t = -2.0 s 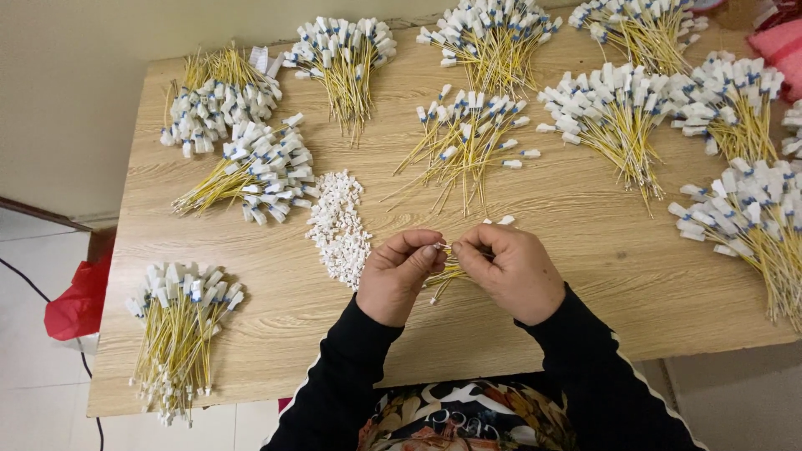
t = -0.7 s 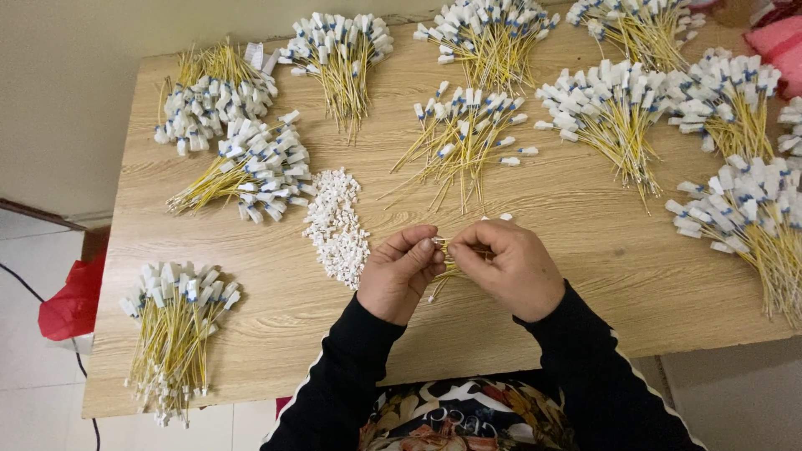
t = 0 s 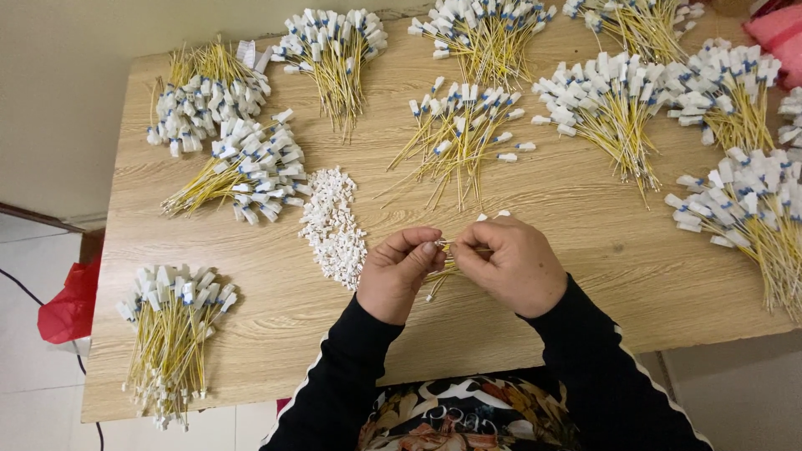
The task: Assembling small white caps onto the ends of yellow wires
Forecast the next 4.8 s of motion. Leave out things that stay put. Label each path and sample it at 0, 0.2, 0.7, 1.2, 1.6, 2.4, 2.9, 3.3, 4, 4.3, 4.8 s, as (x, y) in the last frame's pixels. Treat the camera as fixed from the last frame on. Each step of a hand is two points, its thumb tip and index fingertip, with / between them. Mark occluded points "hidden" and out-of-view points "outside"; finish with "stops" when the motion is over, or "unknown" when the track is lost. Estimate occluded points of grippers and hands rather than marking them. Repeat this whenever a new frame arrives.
yellow wire with white connector: (489, 152) (489, 152) (489, 152) (494, 151) (511, 160) (473, 228) (451, 270) (470, 251) (471, 241) (471, 244) (468, 247)
left hand: (432, 246)/(436, 234) (433, 247)/(435, 237) (435, 248)/(437, 236) (418, 258)/(420, 245) (453, 232)/(447, 201) (433, 243)/(438, 238) (436, 273)/(439, 277) (374, 244)/(371, 226) (415, 224)/(415, 218) (419, 228)/(429, 221) (418, 233)/(427, 228)
right hand: (453, 250)/(461, 258) (453, 250)/(464, 258) (444, 249)/(451, 250) (524, 155)/(521, 139) (550, 166)/(553, 156) (515, 222)/(519, 198) (448, 269)/(446, 271) (457, 248)/(455, 251) (448, 235)/(447, 235) (446, 239)/(446, 242) (449, 241)/(451, 246)

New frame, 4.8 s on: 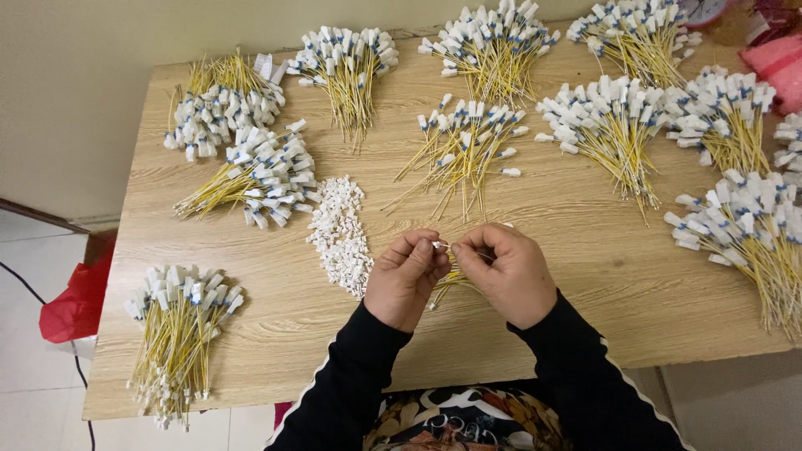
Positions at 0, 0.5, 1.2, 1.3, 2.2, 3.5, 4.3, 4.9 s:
yellow wire with white connector: hidden hidden hidden hidden hidden (471, 204) (468, 246) (463, 274)
left hand: (426, 240)/(435, 235) (427, 239)/(432, 234) (428, 243)/(430, 229) (428, 244)/(429, 230) (436, 247)/(431, 233) (451, 215)/(447, 210) (430, 256)/(433, 260) (440, 280)/(441, 277)
right hand: (457, 248)/(458, 252) (453, 241)/(451, 241) (454, 250)/(459, 254) (453, 250)/(460, 253) (448, 249)/(453, 254) (494, 195)/(490, 187) (515, 223)/(521, 200) (451, 277)/(447, 273)

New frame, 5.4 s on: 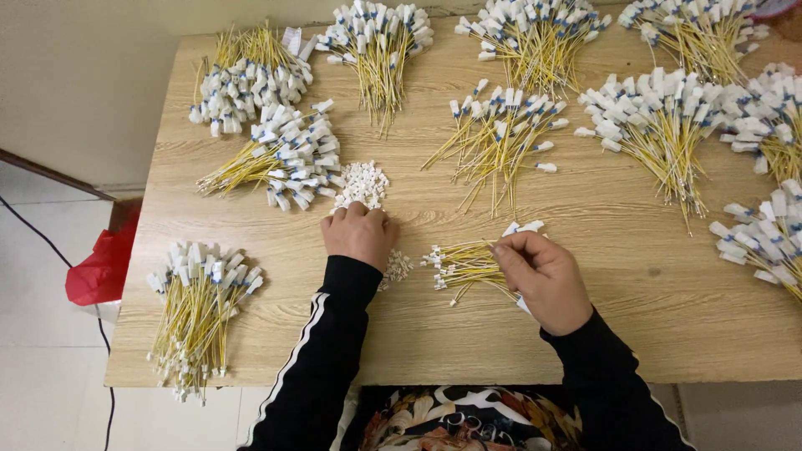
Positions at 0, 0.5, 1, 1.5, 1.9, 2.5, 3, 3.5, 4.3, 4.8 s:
left hand: (391, 224)/(381, 221) (438, 228)/(438, 220) (461, 238)/(464, 225) (461, 245)/(467, 234) (468, 244)/(472, 233) (460, 243)/(466, 236) (461, 247)/(467, 240) (466, 250)/(472, 244) (453, 238)/(461, 231) (461, 243)/(469, 236)
right hand: (496, 250)/(493, 255) (488, 245)/(485, 244) (497, 247)/(497, 253) (489, 250)/(493, 257) (479, 258)/(487, 264) (488, 253)/(490, 258) stops

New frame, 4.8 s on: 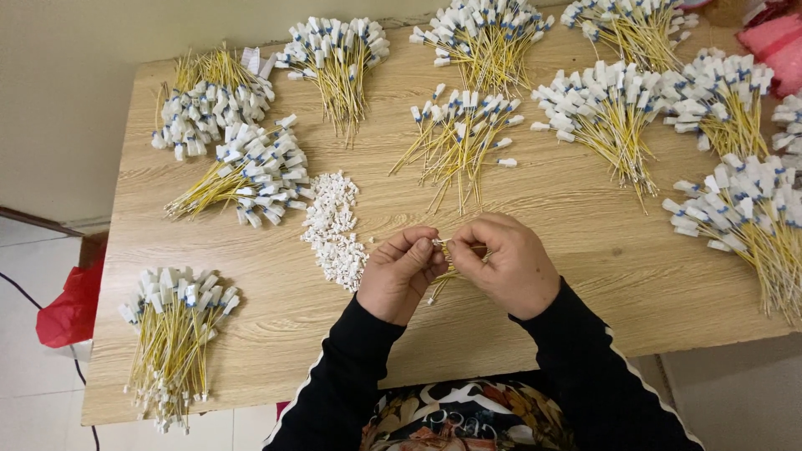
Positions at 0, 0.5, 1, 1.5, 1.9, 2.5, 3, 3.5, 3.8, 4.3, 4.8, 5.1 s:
yellow wire with white connector: (471, 164) (471, 164) (471, 164) (467, 164) (482, 159) (483, 244) (445, 263) (465, 271) (470, 261) (466, 257) (472, 265) (470, 272)
left hand: (427, 241)/(434, 233) (437, 243)/(441, 234) (422, 253)/(423, 246) (494, 213)/(496, 205) (442, 194)/(439, 186) (478, 233)/(485, 229) (442, 257)/(443, 254) (389, 253)/(389, 244) (375, 244)/(365, 239) (430, 255)/(429, 240) (450, 262)/(449, 248) (422, 245)/(429, 236)
right hand: (446, 244)/(457, 251) (446, 245)/(458, 254) (506, 181)/(510, 174) (497, 175)/(498, 166) (520, 168)/(521, 152) (520, 234)/(517, 207) (467, 247)/(456, 232) (452, 265)/(448, 260) (453, 259)/(451, 257) (450, 252)/(448, 250) (455, 252)/(453, 253) (452, 263)/(455, 268)

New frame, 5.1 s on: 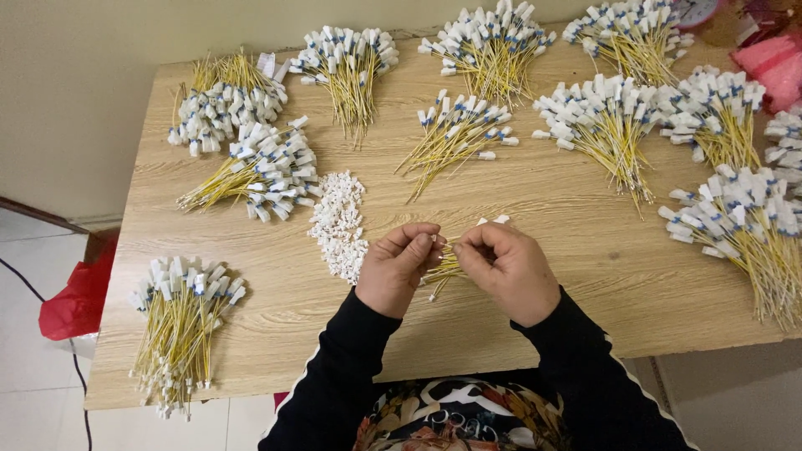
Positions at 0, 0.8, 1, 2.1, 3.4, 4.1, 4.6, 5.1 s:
yellow wire with white connector: (476, 251) (474, 248) (474, 249) (474, 243) (472, 241) (465, 236) hidden hidden
yellow wire with white connector: (452, 160) (452, 160) (452, 160) (452, 160) (452, 160) (452, 160) (455, 157) (468, 175)
left hand: (428, 236)/(435, 229) (435, 240)/(440, 232) (444, 242)/(448, 232) (429, 235)/(438, 227) (437, 236)/(442, 226) (437, 235)/(440, 225) (426, 235)/(431, 227) (452, 217)/(452, 193)
right hand: (457, 251)/(460, 257) (457, 247)/(466, 252) (456, 247)/(462, 252) (456, 237)/(460, 237) (452, 235)/(461, 238) (449, 233)/(453, 231) (481, 161)/(487, 151) (512, 184)/(515, 178)

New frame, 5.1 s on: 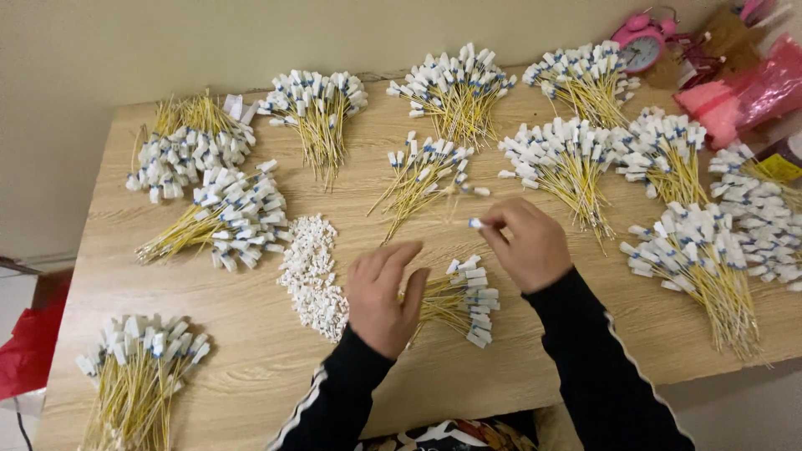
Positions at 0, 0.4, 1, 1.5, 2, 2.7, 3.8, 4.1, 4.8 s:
yellow wire with white connector: (440, 224) (434, 254) (459, 251) (456, 282) (451, 296) (452, 297) (448, 290) (451, 290) (455, 291)
left hand: (425, 270)/(424, 246) (458, 256)/(458, 250) (410, 259)/(414, 260) (417, 286)/(421, 275) (418, 281)/(422, 277) (417, 291)/(424, 289) (340, 262)/(332, 258) (375, 258)/(377, 251) (403, 274)/(414, 263)
right hand: (484, 230)/(486, 225) (477, 260)/(476, 258) (507, 260)/(512, 244) (439, 279)/(436, 279) (431, 292)/(430, 287) (442, 281)/(439, 284) (431, 286)/(429, 285) (432, 285)/(432, 286) (436, 290)/(435, 291)

